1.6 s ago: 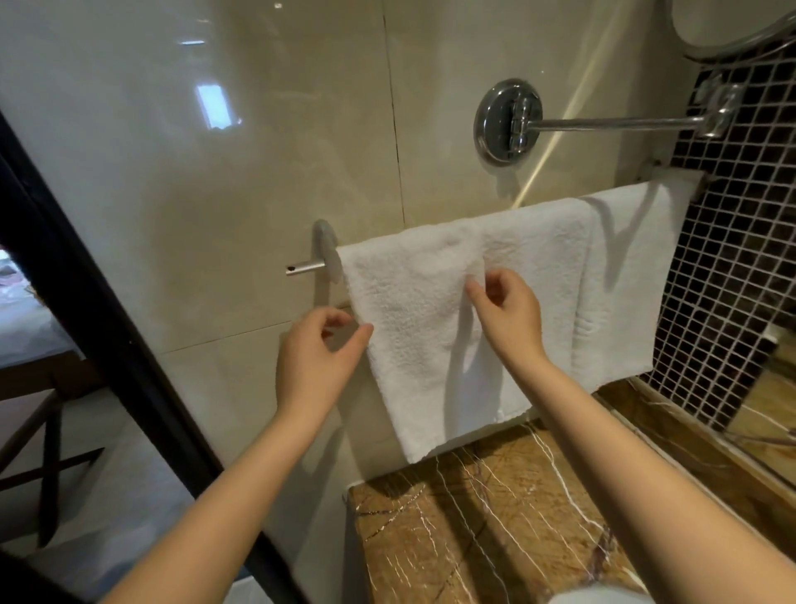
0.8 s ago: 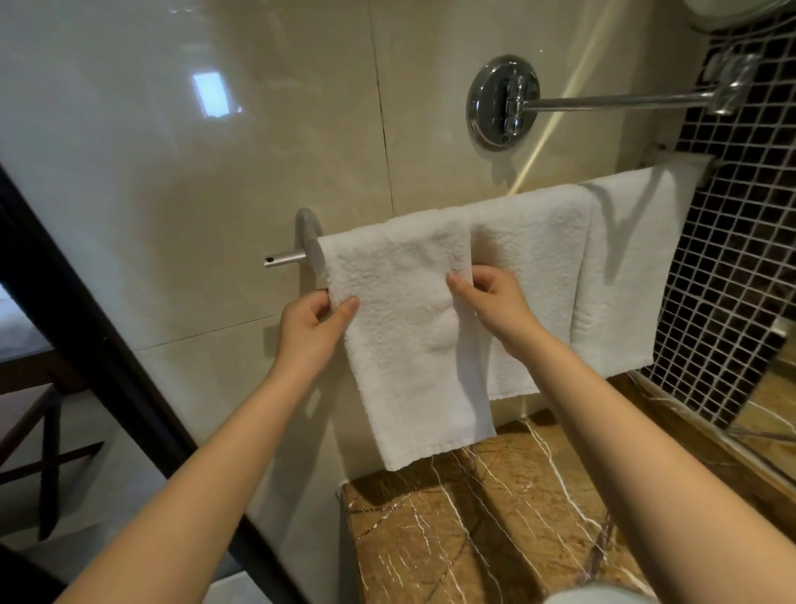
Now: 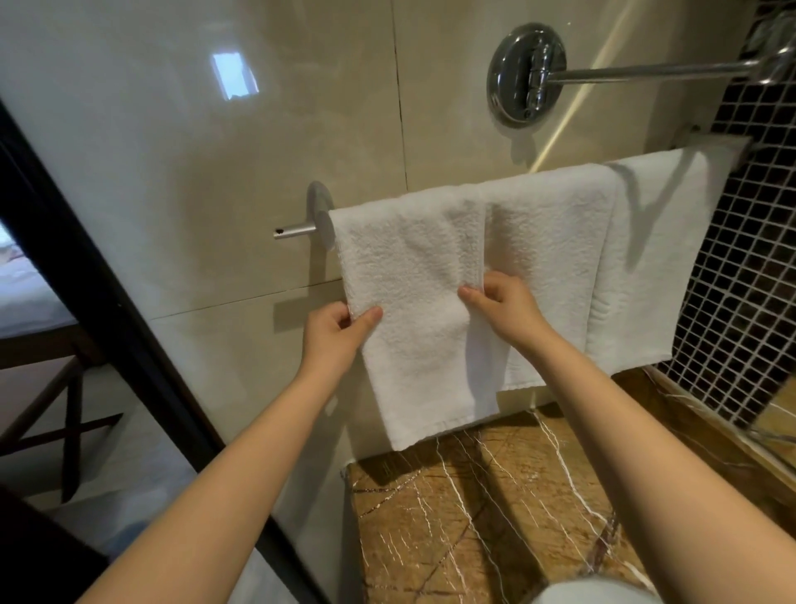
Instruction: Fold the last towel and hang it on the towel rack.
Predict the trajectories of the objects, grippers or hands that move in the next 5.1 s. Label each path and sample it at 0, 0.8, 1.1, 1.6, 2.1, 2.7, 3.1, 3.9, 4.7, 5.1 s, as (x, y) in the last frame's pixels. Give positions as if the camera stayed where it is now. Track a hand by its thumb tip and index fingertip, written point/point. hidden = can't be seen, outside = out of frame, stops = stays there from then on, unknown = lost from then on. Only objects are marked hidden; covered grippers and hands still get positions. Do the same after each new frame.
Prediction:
white folded towel: (420, 314) (416, 311) (416, 307) (416, 304) (418, 297) (420, 299) (419, 294) (423, 289) (429, 322) (425, 316)
left hand: (377, 309)/(368, 324) (385, 337)/(375, 338) (396, 367)/(384, 362) (406, 388)/(395, 379) (413, 416)/(399, 416) (413, 427)/(404, 420) (407, 428)/(400, 426) (398, 437)/(394, 426) (355, 221)/(362, 192) (366, 218)/(372, 203)
right hand: (461, 285)/(478, 307) (454, 327)/(475, 345) (453, 367)/(463, 368) (456, 378)/(468, 392) (473, 393)/(475, 404) (474, 395)/(479, 412) (411, 430)/(414, 437) (402, 442)/(392, 443) (395, 443)/(386, 452) (415, 438)/(416, 438)

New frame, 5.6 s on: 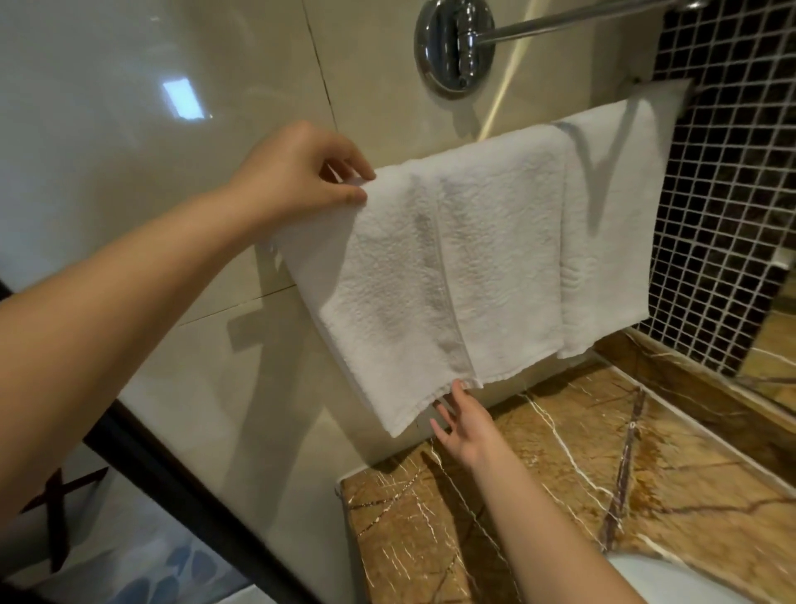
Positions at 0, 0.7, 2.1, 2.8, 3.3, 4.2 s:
white folded towel: (377, 299) (369, 306) (380, 321) stops
left hand: (368, 195)/(377, 173) (352, 202)/(374, 177) (485, 162)/(480, 146) unknown
right hand: (447, 382)/(443, 383) (428, 390)/(429, 391) (489, 366)/(484, 373) unknown

